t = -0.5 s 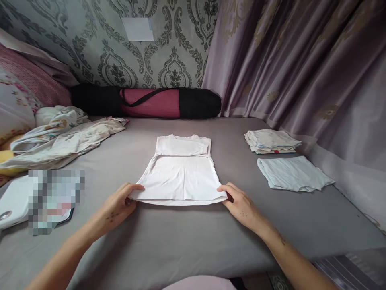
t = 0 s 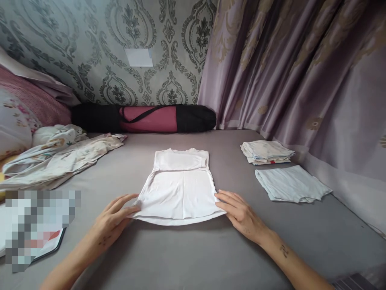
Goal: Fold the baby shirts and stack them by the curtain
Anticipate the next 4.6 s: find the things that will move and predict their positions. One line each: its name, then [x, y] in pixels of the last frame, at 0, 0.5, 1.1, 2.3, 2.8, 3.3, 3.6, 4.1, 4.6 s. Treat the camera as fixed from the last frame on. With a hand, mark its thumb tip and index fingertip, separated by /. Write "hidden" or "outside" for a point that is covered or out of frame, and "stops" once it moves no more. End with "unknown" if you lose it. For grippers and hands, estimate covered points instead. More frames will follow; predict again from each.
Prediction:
white baby shirt: [181, 186] [180, 167] [181, 163] [180, 163] [181, 163] [180, 164] [181, 163] [180, 165] [183, 175]
left hand: [132, 216]/[139, 211] [146, 161]/[147, 164] [154, 152]/[155, 153] [151, 160]/[147, 168] [154, 174]/[148, 176] [153, 173]/[149, 174] [153, 172]/[150, 172] [147, 178]/[145, 181] [145, 189]/[145, 187]
right hand: [229, 207]/[214, 206] [216, 161]/[213, 163] [209, 151]/[208, 151] [215, 158]/[212, 166] [211, 176]/[212, 174] [210, 175]/[210, 175] [210, 175]/[210, 174] [213, 177]/[212, 178] [221, 190]/[221, 191]

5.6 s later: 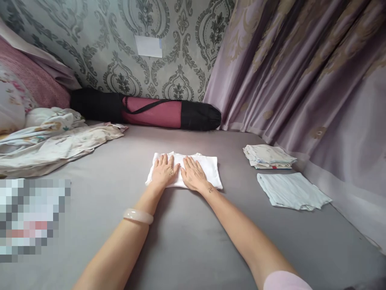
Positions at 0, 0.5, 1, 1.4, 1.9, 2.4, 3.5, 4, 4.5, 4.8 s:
left hand: [178, 165]/[172, 156] [178, 164]/[168, 156] [174, 164]/[165, 156] [160, 155]/[161, 154] [144, 148]/[145, 158] [144, 149]/[149, 156] [182, 169]/[181, 162] [179, 167]/[178, 161] [174, 163]/[175, 157] [169, 159]/[171, 154]
right hand: [182, 168]/[184, 159] [197, 168]/[201, 159] [204, 167]/[206, 159] [209, 165]/[214, 157] [163, 169]/[170, 159] [146, 165]/[153, 155] [201, 164]/[208, 157] [196, 163]/[202, 155] [188, 166]/[194, 158] [177, 164]/[182, 155]

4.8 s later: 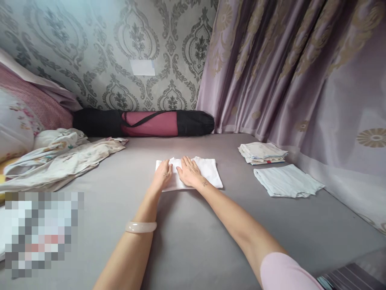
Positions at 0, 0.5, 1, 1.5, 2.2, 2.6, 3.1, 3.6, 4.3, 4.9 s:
white baby shirt: [189, 173] [189, 173] [189, 173] [189, 173] [189, 173] [189, 173] [189, 173] [189, 173] [187, 172] [192, 164]
left hand: [171, 164]/[172, 160] [162, 159]/[162, 156] [154, 159]/[155, 157] [150, 157]/[151, 155] [179, 170]/[181, 167] [177, 169]/[171, 163] [167, 164]/[170, 163] [166, 162]/[167, 161] [168, 163]/[166, 162] [163, 151]/[162, 150]
right hand: [178, 167]/[182, 159] [176, 169]/[181, 161] [164, 171]/[170, 161] [151, 173]/[157, 162] [181, 172]/[183, 163] [195, 171]/[196, 162] [211, 162]/[208, 159] [211, 160]/[209, 160] [210, 162]/[207, 159] [223, 155]/[220, 150]

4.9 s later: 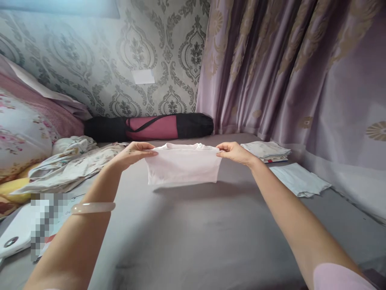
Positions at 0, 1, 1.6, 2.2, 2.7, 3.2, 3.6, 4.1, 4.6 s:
white baby shirt: [183, 165] [184, 190] [186, 190] [186, 189] stops
left hand: [158, 154]/[158, 153] [154, 179]/[154, 184] [160, 175]/[157, 181] [158, 176]/[156, 180] [177, 180]/[179, 173] [178, 183]/[171, 175] [174, 184]/[169, 176] [165, 188]/[167, 181] [155, 181]/[157, 177]
right hand: [217, 155]/[214, 151] [219, 176]/[215, 177] [209, 170]/[211, 174] [210, 169]/[212, 171] [190, 176]/[186, 171] [187, 183]/[189, 173] [200, 179]/[200, 171] [197, 182]/[199, 173] [173, 189]/[176, 176]

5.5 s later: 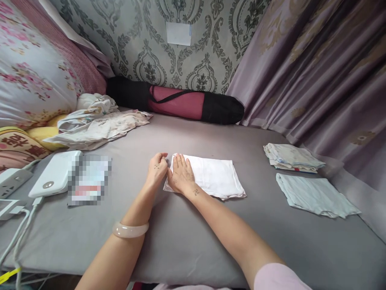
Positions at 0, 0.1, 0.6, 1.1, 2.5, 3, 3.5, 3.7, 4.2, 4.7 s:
white baby shirt: [205, 176] [205, 176] [205, 176] [205, 176] [210, 178] [215, 178] [264, 183] [309, 193] [332, 193] [320, 193]
right hand: [167, 168]/[174, 156] [168, 168]/[175, 157] [162, 177]/[167, 163] [184, 172]/[187, 161] [238, 178]/[237, 179] [234, 178]/[234, 180] [275, 186]/[273, 187] [322, 196]/[315, 193] [362, 194]/[355, 189] [354, 196]/[347, 195]

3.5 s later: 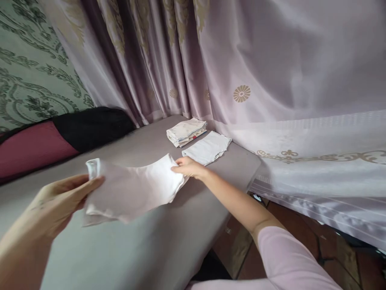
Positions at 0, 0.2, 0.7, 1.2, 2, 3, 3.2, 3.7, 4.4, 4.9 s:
white baby shirt: [134, 189] [176, 164] [205, 144] [203, 147] stops
left hand: [116, 172]/[111, 179] [157, 160]/[153, 162] [193, 149]/[189, 152] [193, 154]/[191, 157] [201, 160]/[196, 154] [152, 176]/[152, 173] [113, 221]/[112, 206] outside outside outside
right hand: [171, 169]/[171, 171] [202, 150]/[200, 150] [222, 129]/[221, 128] [223, 132]/[222, 133] [207, 135]/[209, 133] [256, 185]/[254, 189] [271, 171]/[263, 169] [163, 188]/[158, 179] [138, 201]/[134, 190] [141, 201]/[134, 189]

